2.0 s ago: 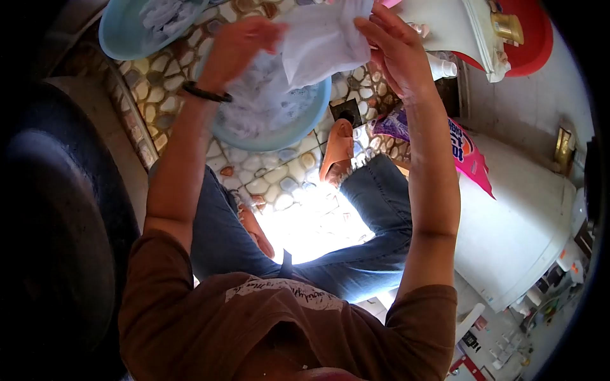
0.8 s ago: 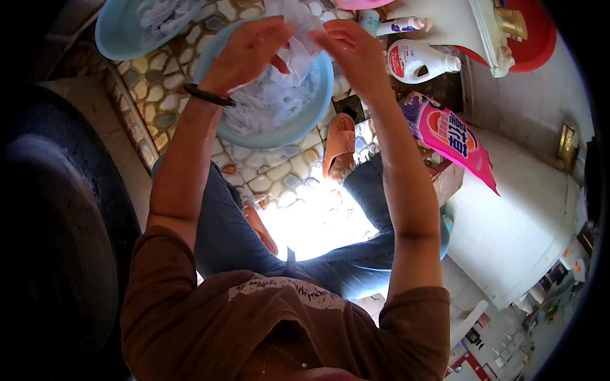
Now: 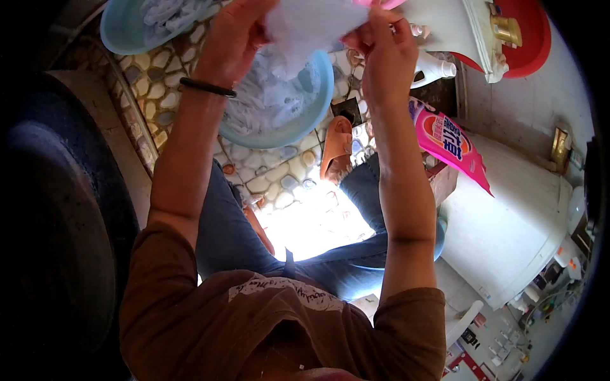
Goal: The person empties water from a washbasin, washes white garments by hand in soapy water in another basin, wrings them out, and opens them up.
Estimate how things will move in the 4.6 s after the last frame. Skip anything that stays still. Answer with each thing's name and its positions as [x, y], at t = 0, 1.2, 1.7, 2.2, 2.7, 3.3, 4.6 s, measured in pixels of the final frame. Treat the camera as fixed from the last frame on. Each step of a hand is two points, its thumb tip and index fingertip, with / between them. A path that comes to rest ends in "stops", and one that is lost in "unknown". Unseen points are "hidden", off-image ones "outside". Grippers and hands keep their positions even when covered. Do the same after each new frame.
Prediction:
white garment: [305, 30] [394, 50] [335, 79] [297, 68] [324, 72] [474, 83] [398, 78]
left hand: outside [322, 17]/outside [323, 53]/[331, 59] [283, 30]/[313, 17] [252, 16]/[248, 22] unknown
right hand: [372, 11]/[361, 17] [471, 13]/[463, 26] [421, 10]/[416, 18] [318, 64]/[292, 73] [374, 79]/[362, 65] [526, 66]/[522, 65] [466, 81]/[448, 53]

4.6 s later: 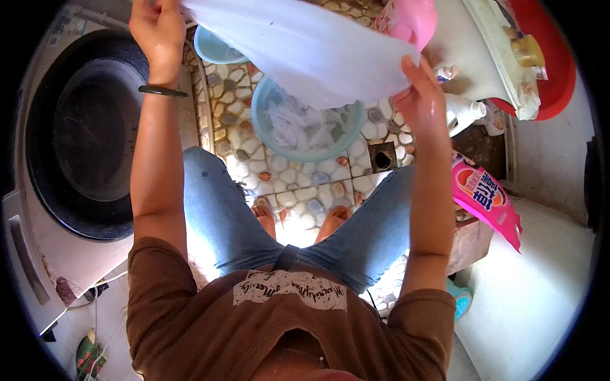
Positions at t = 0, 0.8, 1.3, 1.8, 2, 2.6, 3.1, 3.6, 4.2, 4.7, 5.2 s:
white garment: [310, 55] [323, 58] [341, 45] [343, 58] [349, 68] [317, 105] [308, 115] [327, 49] [307, 101] [319, 27] [304, 102]
left hand: outside outside outside outside outside [298, 106]/[294, 99] [275, 88]/[277, 85] [249, 11]/[248, 0] [283, 84]/[280, 83] outside [275, 74]/[275, 67]
right hand: [403, 59]/[393, 45] [444, 36]/[443, 24] [502, 26]/outside unknown

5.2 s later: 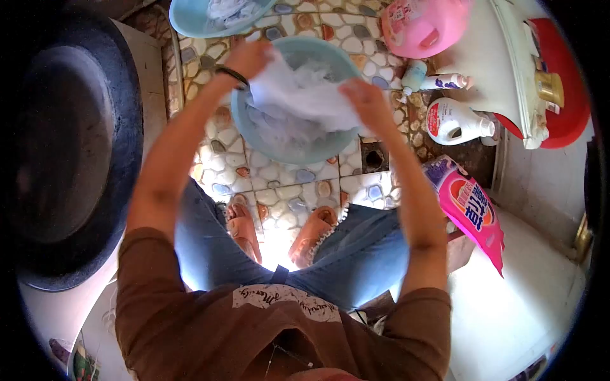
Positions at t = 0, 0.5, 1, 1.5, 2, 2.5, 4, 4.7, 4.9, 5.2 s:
white garment: [300, 97] hidden [300, 97] outside [295, 80] [282, 104] [308, 78] [310, 86] [303, 78] [305, 80]

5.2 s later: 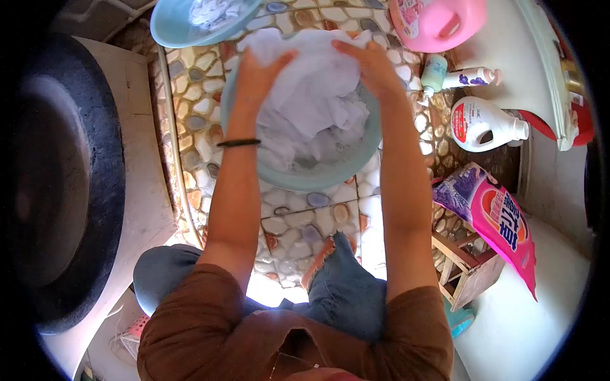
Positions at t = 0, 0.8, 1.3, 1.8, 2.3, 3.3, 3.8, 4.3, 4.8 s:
white garment: [307, 84] [308, 68] [334, 88] [315, 109] [324, 110] [304, 117] [329, 54] [320, 81] [306, 120]
left hand: [284, 48]/[275, 41] [195, 34]/[210, 34] [290, 64]/[303, 60] [299, 67]/[303, 71] [301, 75]/[319, 70] [296, 78]/[285, 76] [245, 20]/[250, 11] [288, 69]/[286, 66] [281, 90]/[277, 89]
right hand: [335, 47]/[338, 44] [384, 41]/[383, 33] [389, 31]/[390, 17] [359, 69]/[356, 63] [300, 91]/[311, 79] [317, 81]/[324, 78] [425, 14]/[406, 29] [369, 69]/[371, 71] [344, 95]/[352, 98]

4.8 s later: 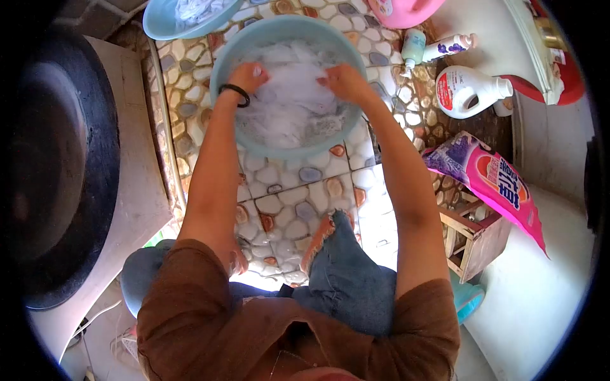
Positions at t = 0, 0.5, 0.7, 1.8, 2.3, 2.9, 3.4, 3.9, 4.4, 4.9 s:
white garment: [291, 90] outside [304, 26] [298, 61] [291, 55] [267, 50] [293, 52] [294, 51] [299, 12] [291, 75]
left hand: [265, 68]/[262, 67] outside outside [259, 25]/[282, 32] [242, 18]/[259, 22] [246, 17]/[271, 10] [295, 37]/[288, 14] [246, 26]/[254, 21] outside [253, 84]/[263, 74]
right hand: [323, 62]/[332, 66] outside [377, 1]/outside [310, 13]/[315, 22] [338, 1]/[333, 14] [282, 55]/[289, 52] [314, 32]/[311, 38] [343, 38]/[349, 40] [391, 4]/[395, 6] [310, 95]/[309, 87]

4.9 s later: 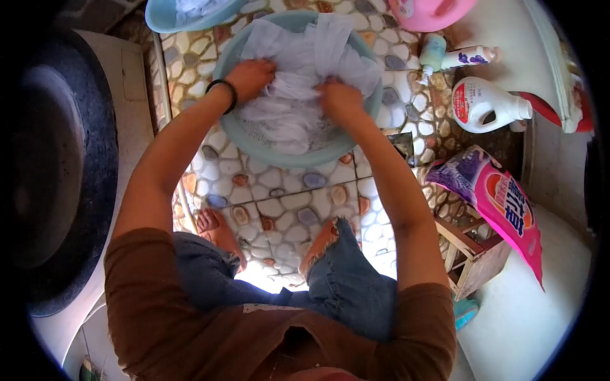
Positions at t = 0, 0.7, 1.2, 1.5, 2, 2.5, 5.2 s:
white garment: [300, 76] [295, 25] [288, 82] outside [266, 49] [287, 33] hidden

